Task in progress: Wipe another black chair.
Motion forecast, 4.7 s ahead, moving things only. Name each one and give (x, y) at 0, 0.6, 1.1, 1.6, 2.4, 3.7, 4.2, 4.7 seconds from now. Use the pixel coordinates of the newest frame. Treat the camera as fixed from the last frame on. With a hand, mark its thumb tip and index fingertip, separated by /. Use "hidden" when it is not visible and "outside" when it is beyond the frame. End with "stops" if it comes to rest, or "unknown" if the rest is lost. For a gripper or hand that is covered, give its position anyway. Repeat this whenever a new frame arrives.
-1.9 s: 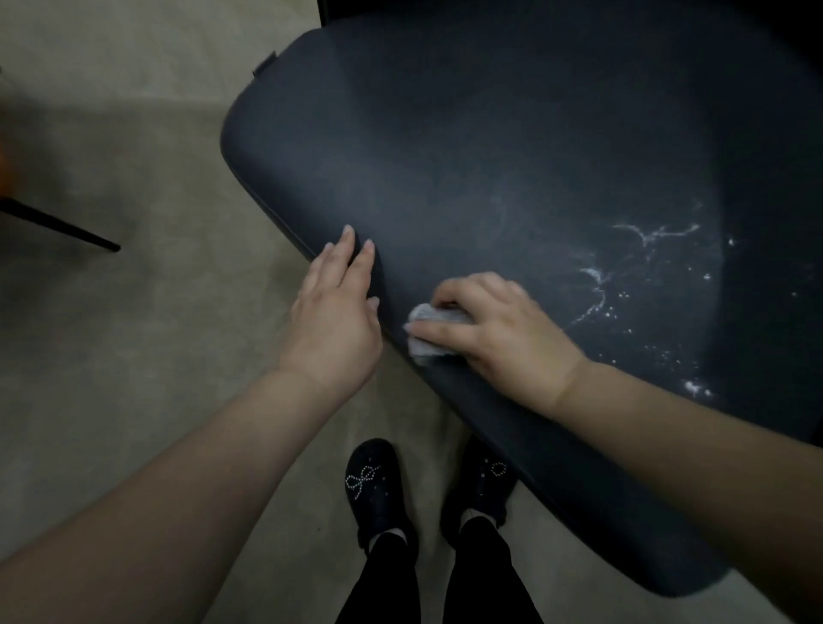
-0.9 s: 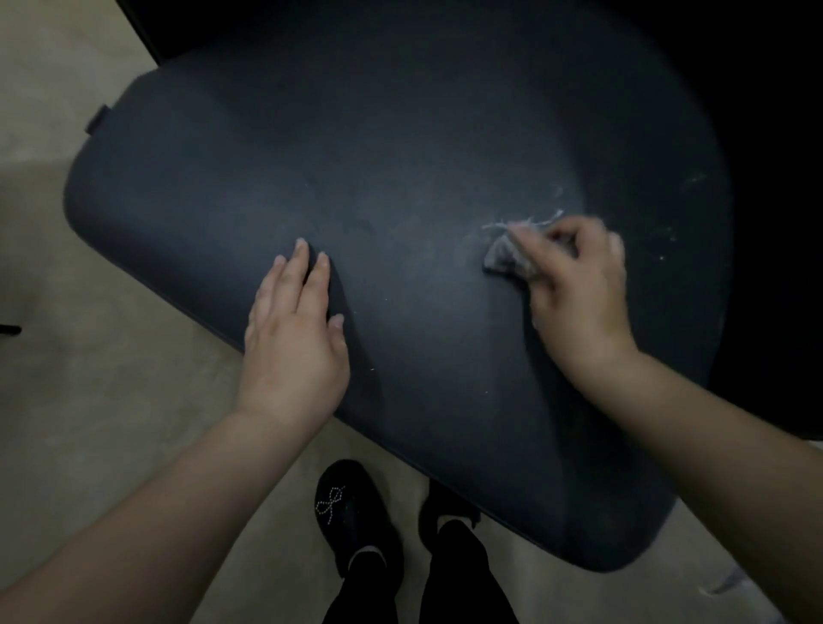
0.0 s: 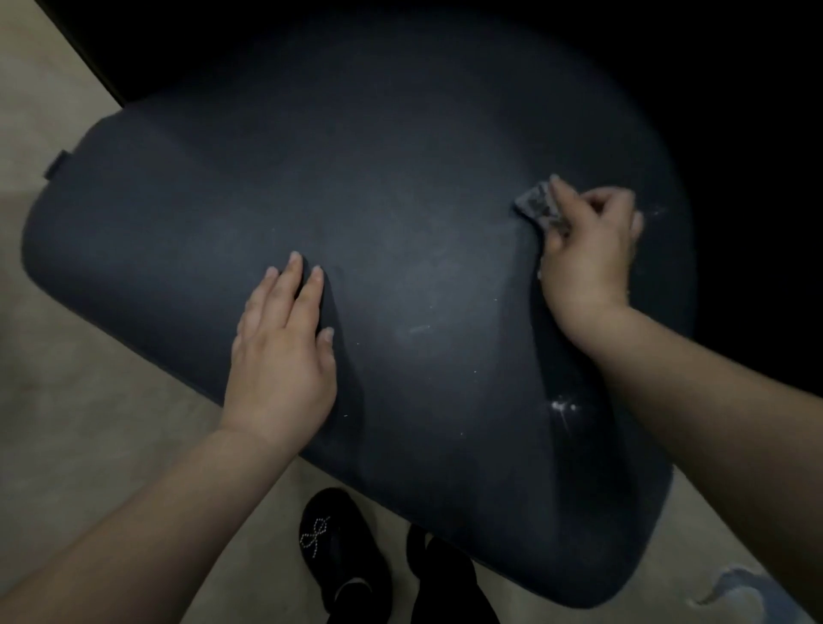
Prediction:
small gray cleaning cloth: (544, 207) (441, 245) (452, 280) (464, 289) (467, 263) (460, 268) (453, 256) (456, 251)
left hand: (322, 328)/(312, 270) (322, 330)/(311, 271) (393, 262)/(387, 228) (433, 261)/(415, 254) (439, 230)/(411, 246) (461, 221)/(427, 256) (387, 239)/(384, 244) (390, 232)/(387, 235)
right hand: (556, 221)/(552, 177) (451, 270)/(442, 222) (456, 274)/(465, 228) (475, 254)/(471, 251) (507, 243)/(511, 238) (470, 247)/(466, 248) (515, 248)/(515, 247) (515, 214)/(524, 174)

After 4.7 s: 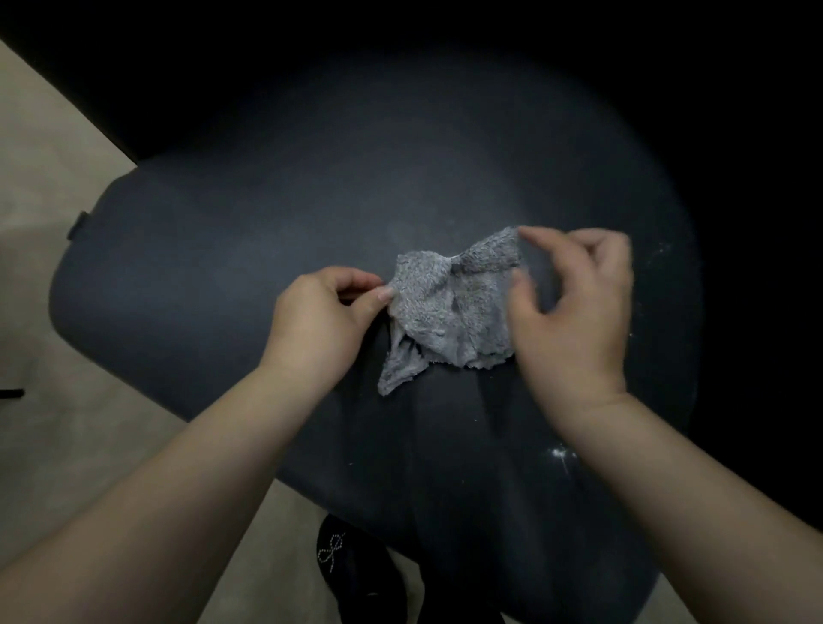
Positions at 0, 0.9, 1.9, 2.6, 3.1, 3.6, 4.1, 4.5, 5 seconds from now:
small gray cleaning cloth: (453, 306) (465, 290) (492, 251) (527, 297) (625, 240) (620, 264) (566, 309) (527, 332) (627, 400)
left hand: (388, 287)/(384, 291) (278, 275)/(298, 283) (288, 282)/(305, 288) (444, 288)/(437, 230) (458, 281)/(455, 222) (455, 285)/(453, 230) (456, 281)/(453, 226) (407, 300)/(423, 253) (332, 337)/(346, 289)
right hand: (509, 272)/(518, 232) (396, 310)/(412, 253) (480, 266)/(474, 225) (530, 330)/(527, 279) (609, 271)/(626, 219) (598, 296)/(599, 249) (547, 342)/(534, 294) (527, 364)/(507, 315) (614, 428)/(629, 378)

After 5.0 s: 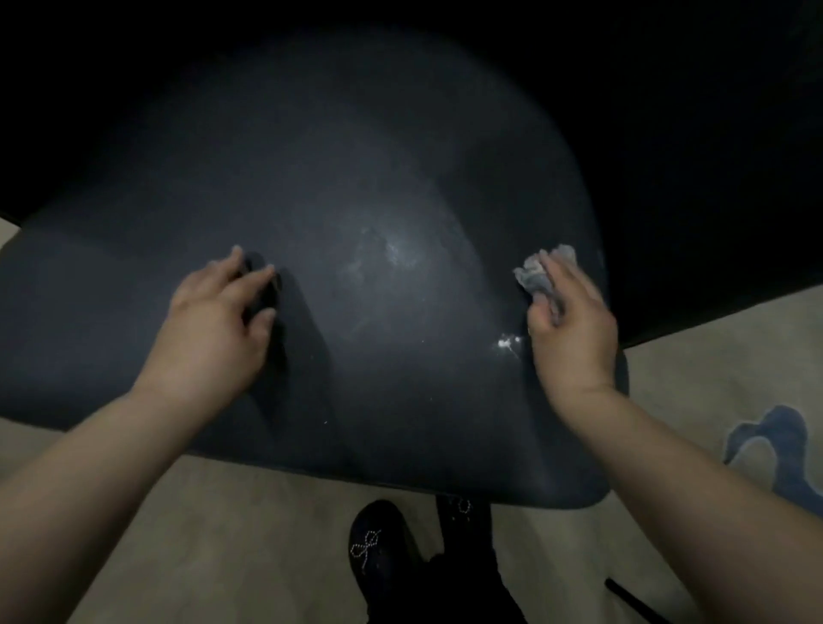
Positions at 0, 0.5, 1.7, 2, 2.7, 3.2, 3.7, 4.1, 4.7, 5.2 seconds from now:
small gray cleaning cloth: (543, 278) (506, 321) (368, 266) (383, 212) (300, 380) (343, 320) (341, 357) (377, 313) (406, 130) (325, 120)
left hand: (266, 315)/(265, 269) (258, 313)/(237, 268) (240, 379)/(230, 328) (238, 386)/(228, 336) (214, 428)/(197, 380) (223, 451)/(195, 404) (223, 451)/(204, 403) (240, 421)/(211, 372) (253, 330)/(196, 265) (255, 335)/(200, 267)
right hand: (541, 306)/(537, 259) (494, 355)/(490, 307) (363, 301)/(354, 247) (386, 235)/(385, 185) (324, 411)/(279, 377) (369, 354)/(333, 317) (359, 379)/(327, 353) (401, 337)/(371, 309) (423, 148)/(409, 109) (346, 132)/(322, 96)

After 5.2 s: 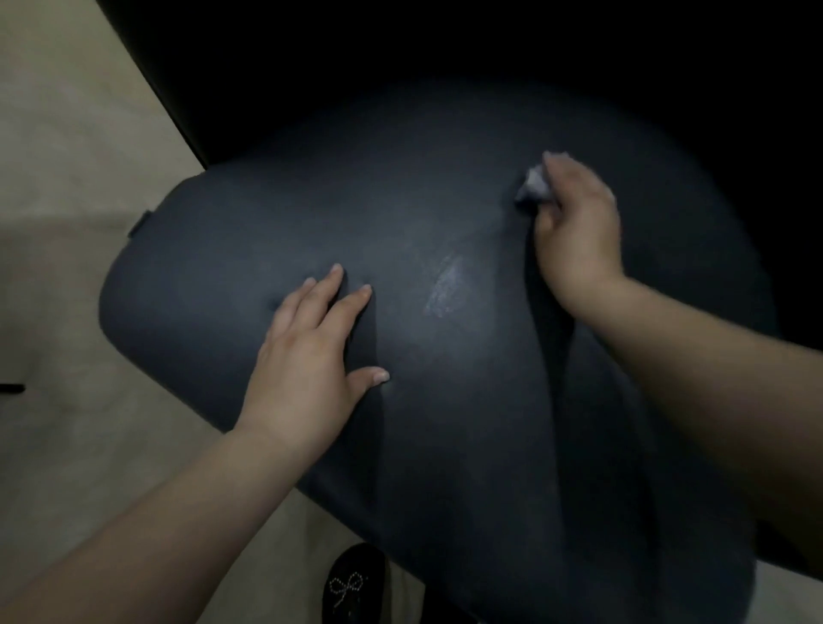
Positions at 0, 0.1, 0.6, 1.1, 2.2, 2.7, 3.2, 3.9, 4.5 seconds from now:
small gray cleaning cloth: (540, 185) (493, 177) (387, 231) (325, 246) (481, 143) hidden hidden hidden hidden
left hand: (383, 375)/(362, 284) (383, 375)/(362, 284) (321, 351)/(277, 249) (294, 284)/(262, 219) (158, 209)/(154, 129) unknown
right hand: (559, 208)/(549, 162) (506, 207)/(500, 154) (396, 266)/(378, 223) (333, 272)/(307, 238) (491, 185)/(475, 112) unknown

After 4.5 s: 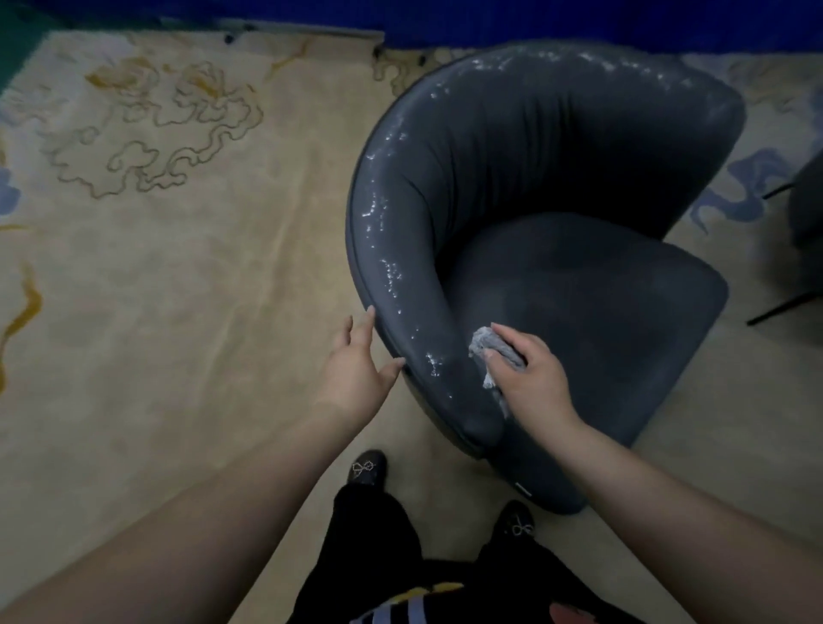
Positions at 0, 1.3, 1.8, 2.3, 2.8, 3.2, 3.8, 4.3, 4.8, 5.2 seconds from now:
small gray cleaning cloth: (491, 350) (482, 356) (438, 334) (415, 302) (410, 282) (397, 268) (396, 275) (386, 262) (370, 200) (376, 190)
left hand: (401, 357)/(366, 305) (396, 340)/(365, 268) (389, 333)/(356, 262) (386, 324)/(356, 259) (380, 301)/(356, 247) (379, 294)/(359, 241) (379, 299)/(351, 243) (379, 284)/(358, 221) (370, 268)/(347, 199) (363, 250)/(347, 173)
right hand: (488, 352)/(490, 326) (483, 354)/(485, 345) (439, 332)/(451, 307) (414, 304)/(423, 273) (412, 286)/(408, 259) (390, 273)/(384, 252) (385, 286)/(373, 268) (385, 275)/(365, 259) (371, 211)/(355, 196) (371, 200)/(359, 184)

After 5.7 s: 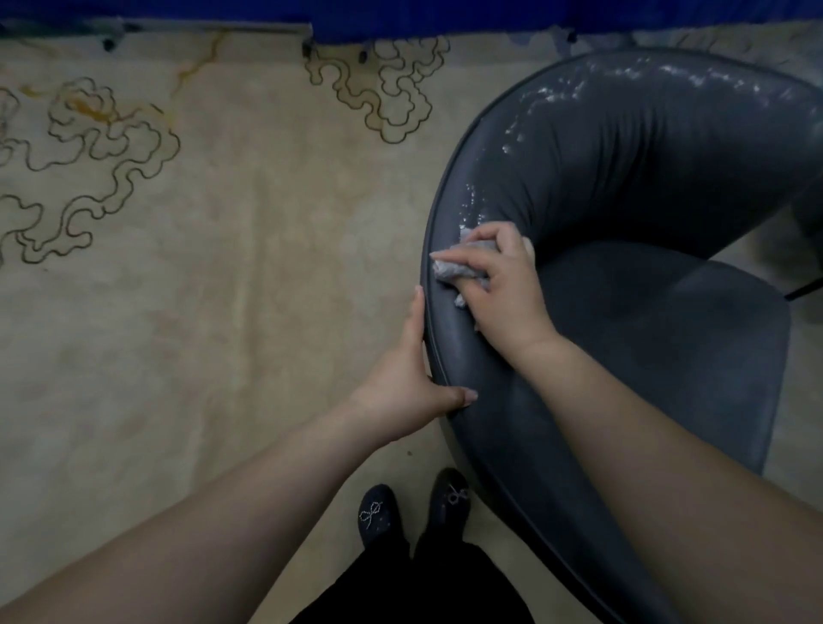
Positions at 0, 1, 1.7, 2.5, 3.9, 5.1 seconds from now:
small gray cleaning cloth: (463, 264) (445, 254) (485, 187) (498, 197) (492, 167) (496, 110)
left hand: (476, 397)/(419, 282) (469, 358)/(428, 256) (459, 236)/(419, 205) (443, 243)/(417, 210) (457, 241)/(424, 205) (452, 245)/(423, 205)
right hand: (451, 277)/(436, 257) (434, 267)/(420, 247) (474, 198)/(474, 166) (493, 206)/(490, 177) (487, 185)/(475, 153) (491, 111)/(481, 100)

